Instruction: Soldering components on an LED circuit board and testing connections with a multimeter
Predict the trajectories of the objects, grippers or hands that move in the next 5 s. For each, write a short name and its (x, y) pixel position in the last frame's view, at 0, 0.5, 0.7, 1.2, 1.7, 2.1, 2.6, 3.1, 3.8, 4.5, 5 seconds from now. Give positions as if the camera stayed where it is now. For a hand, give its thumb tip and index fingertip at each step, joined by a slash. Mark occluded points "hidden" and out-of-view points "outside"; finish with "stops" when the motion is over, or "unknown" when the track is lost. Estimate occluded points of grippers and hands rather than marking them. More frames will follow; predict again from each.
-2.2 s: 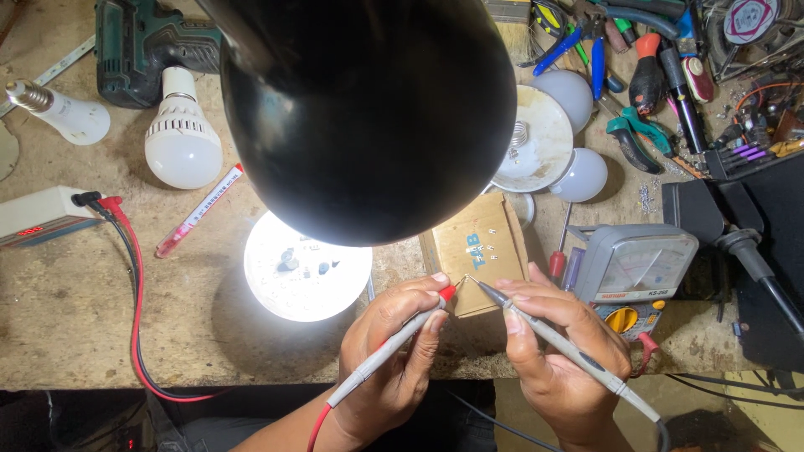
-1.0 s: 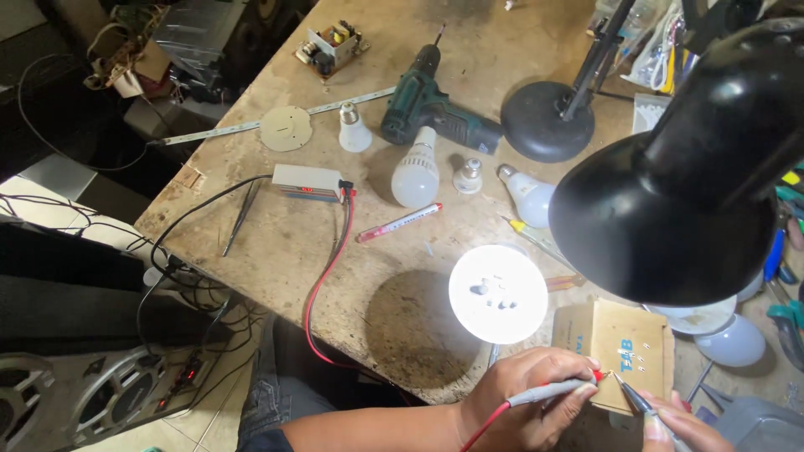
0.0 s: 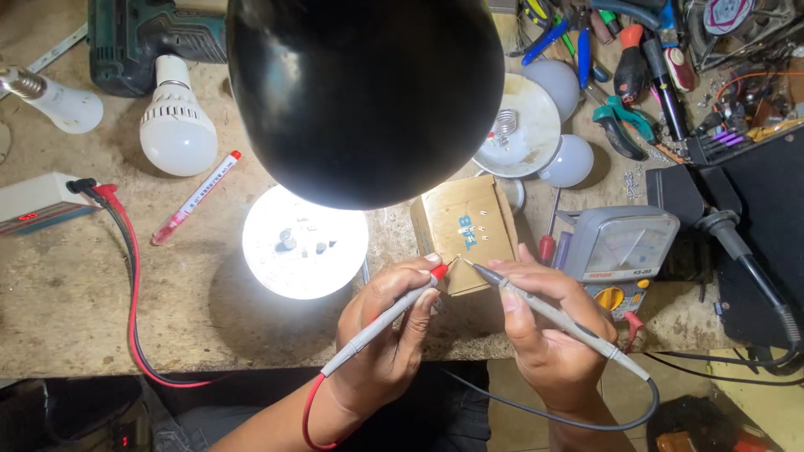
gray test probe with red tip: (387, 319) (383, 318) (384, 320) (389, 319) (395, 312) (398, 311) (383, 322) (375, 352) (168, 322) (186, 311) (186, 311)
gray test probe with black tip: (562, 320) (557, 317) (556, 318) (554, 317) (532, 298) (530, 299) (552, 316) (568, 318) (211, 302) stops
curved silver tweezers: hidden hidden hidden hidden hidden hidden hidden (446, 315) (446, 315) (425, 308) (561, 302)
left hand: (428, 297)/(425, 279) (424, 298)/(424, 278) (425, 299)/(424, 280) (422, 303)/(424, 281) (417, 301)/(414, 276) (422, 301)/(416, 277) (419, 304)/(419, 283) (419, 331)/(416, 305) (159, 310)/(159, 285) (301, 378)/(295, 361) (443, 313)/(439, 285)
right hand: (511, 293)/(509, 285) (509, 289)/(505, 284) (507, 289)/(504, 284) (510, 288)/(506, 282) (509, 285)/(504, 278) (506, 285)/(503, 277) (504, 290)/(502, 282) (521, 289)/(520, 279) (221, 317)/(180, 292) (432, 320)/(436, 306) (557, 327)/(556, 292)

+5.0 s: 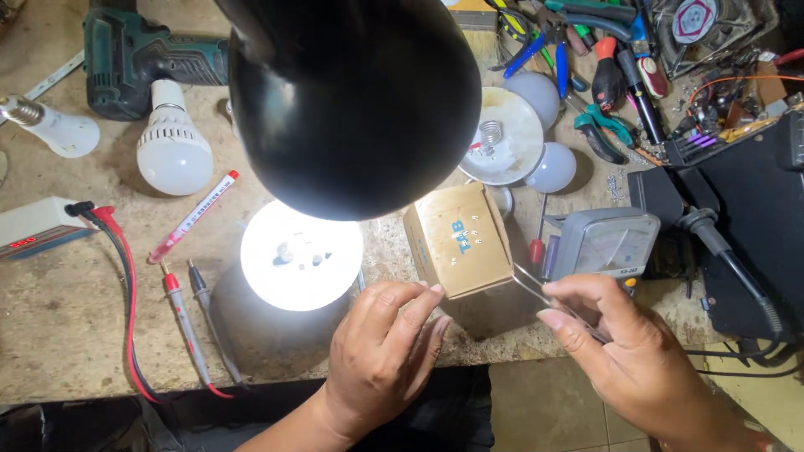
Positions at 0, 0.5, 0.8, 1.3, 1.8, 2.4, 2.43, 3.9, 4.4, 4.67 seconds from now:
curved silver tweezers: (555, 303) (504, 274) (503, 277) (501, 277) (498, 277) (494, 290) (495, 295) (490, 318) (518, 299) (551, 263)
tiny LED chip: (452, 262) (452, 262) (452, 262) (452, 262) (452, 262) (456, 276) (456, 280) (449, 304) (449, 301) (455, 294)
left hand: (442, 317)/(437, 290) (456, 299)/(442, 266) (458, 298)/(446, 267) (448, 288)/(447, 265) (443, 293)/(448, 267) (433, 304)/(432, 280) (433, 303)/(433, 280) (442, 308)/(452, 308) (442, 305)/(451, 301) (446, 299)/(454, 299)
right hand: (553, 327)/(551, 292) (511, 285)/(495, 272) (510, 288)/(494, 274) (507, 287)/(492, 275) (505, 286)/(490, 274) (524, 314)/(501, 289) (524, 320)/(502, 295) (510, 339)/(496, 318) (529, 321)/(520, 290) (554, 297)/(559, 271)

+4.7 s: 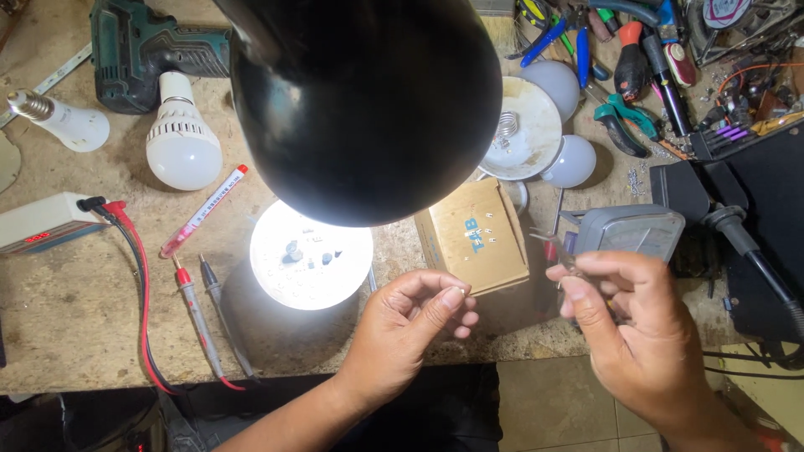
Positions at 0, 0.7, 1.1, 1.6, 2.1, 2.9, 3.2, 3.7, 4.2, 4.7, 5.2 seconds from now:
curved silver tweezers: (567, 260) (510, 312) (506, 308) (503, 308) (507, 300) (518, 278) (471, 352) (460, 287) (455, 275) stops
tiny LED chip: (466, 290) (462, 298) (460, 300) (464, 302) (468, 294) (475, 261) stops
left hand: (457, 295)/(465, 295) (457, 302)/(462, 300) (456, 303)/(461, 303) (459, 303)/(466, 303) (449, 299)/(458, 286) (443, 317)/(450, 306) (483, 364)/(479, 318) (458, 310)/(465, 268) (421, 288)/(457, 266) (425, 292)/(452, 264) (427, 291)/(452, 264)
right hand: (570, 295)/(575, 268) (537, 329)/(516, 302) (531, 322)/(511, 298) (531, 323)/(509, 298) (535, 313)/(513, 291) (529, 302)/(520, 276) (480, 366)/(489, 364) (661, 339)/(666, 333) (697, 321)/(708, 315) (683, 313)/(694, 306) (681, 313)/(690, 305)

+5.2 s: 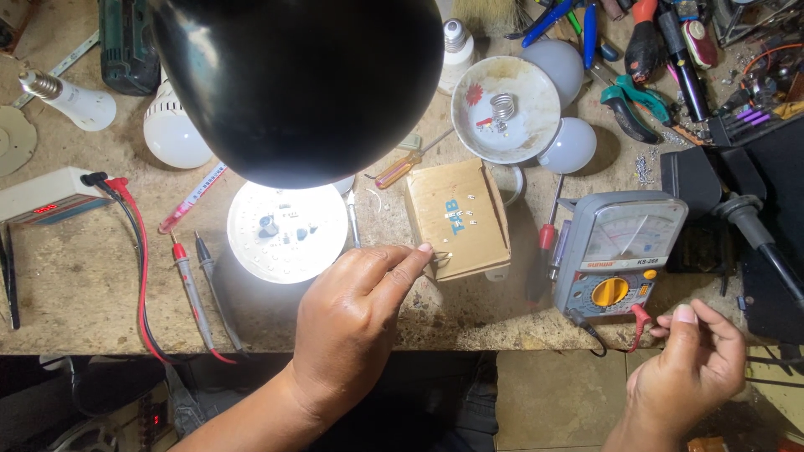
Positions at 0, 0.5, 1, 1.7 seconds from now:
right hand: (687, 314)/(697, 306) (683, 313)/(696, 306) (686, 314)/(697, 308) (705, 314)/(722, 299)

